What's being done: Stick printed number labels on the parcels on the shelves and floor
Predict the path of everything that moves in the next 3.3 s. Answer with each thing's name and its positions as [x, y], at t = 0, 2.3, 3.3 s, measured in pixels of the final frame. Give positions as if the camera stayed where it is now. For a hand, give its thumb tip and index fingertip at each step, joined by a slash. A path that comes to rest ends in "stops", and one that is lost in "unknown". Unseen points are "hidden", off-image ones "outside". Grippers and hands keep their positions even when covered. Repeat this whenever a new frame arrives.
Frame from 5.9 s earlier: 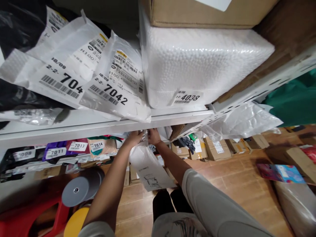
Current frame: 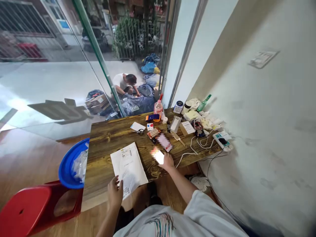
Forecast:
white flat mailer bag: [128, 169] [130, 164] [138, 163]
smartphone with white charging cable: [159, 156] [141, 158] [153, 155]
left hand: [123, 179]/[120, 177] [123, 180]/[120, 181] [133, 162]/[127, 164]
right hand: [161, 166]/[163, 156] [141, 149]/[139, 153] [154, 148]/[151, 151]

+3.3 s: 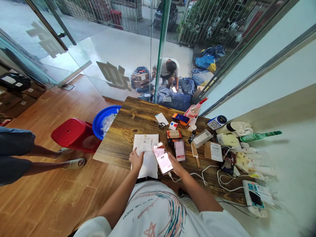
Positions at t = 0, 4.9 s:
left hand: [142, 151]/[137, 149] outside
right hand: [168, 154]/[163, 153] outside

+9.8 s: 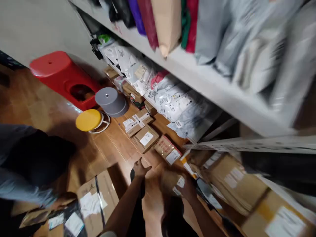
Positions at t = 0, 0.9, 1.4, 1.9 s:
plain cardboard box with white label: [146, 139] [159, 124] [162, 120] [158, 118]
cardboard box with red print and red tape: [168, 150] [163, 146] [159, 144] [159, 144]
cardboard box with crossed white printed tape: [137, 122] [137, 122] [136, 122] [138, 131]
left hand: [151, 166]/[141, 158] [158, 135]/[162, 127] [147, 122]/[144, 114] [136, 125]/[134, 122]
right hand: [178, 184]/[181, 174] [165, 148]/[171, 142] [163, 124]/[170, 123] [157, 124]/[162, 121]

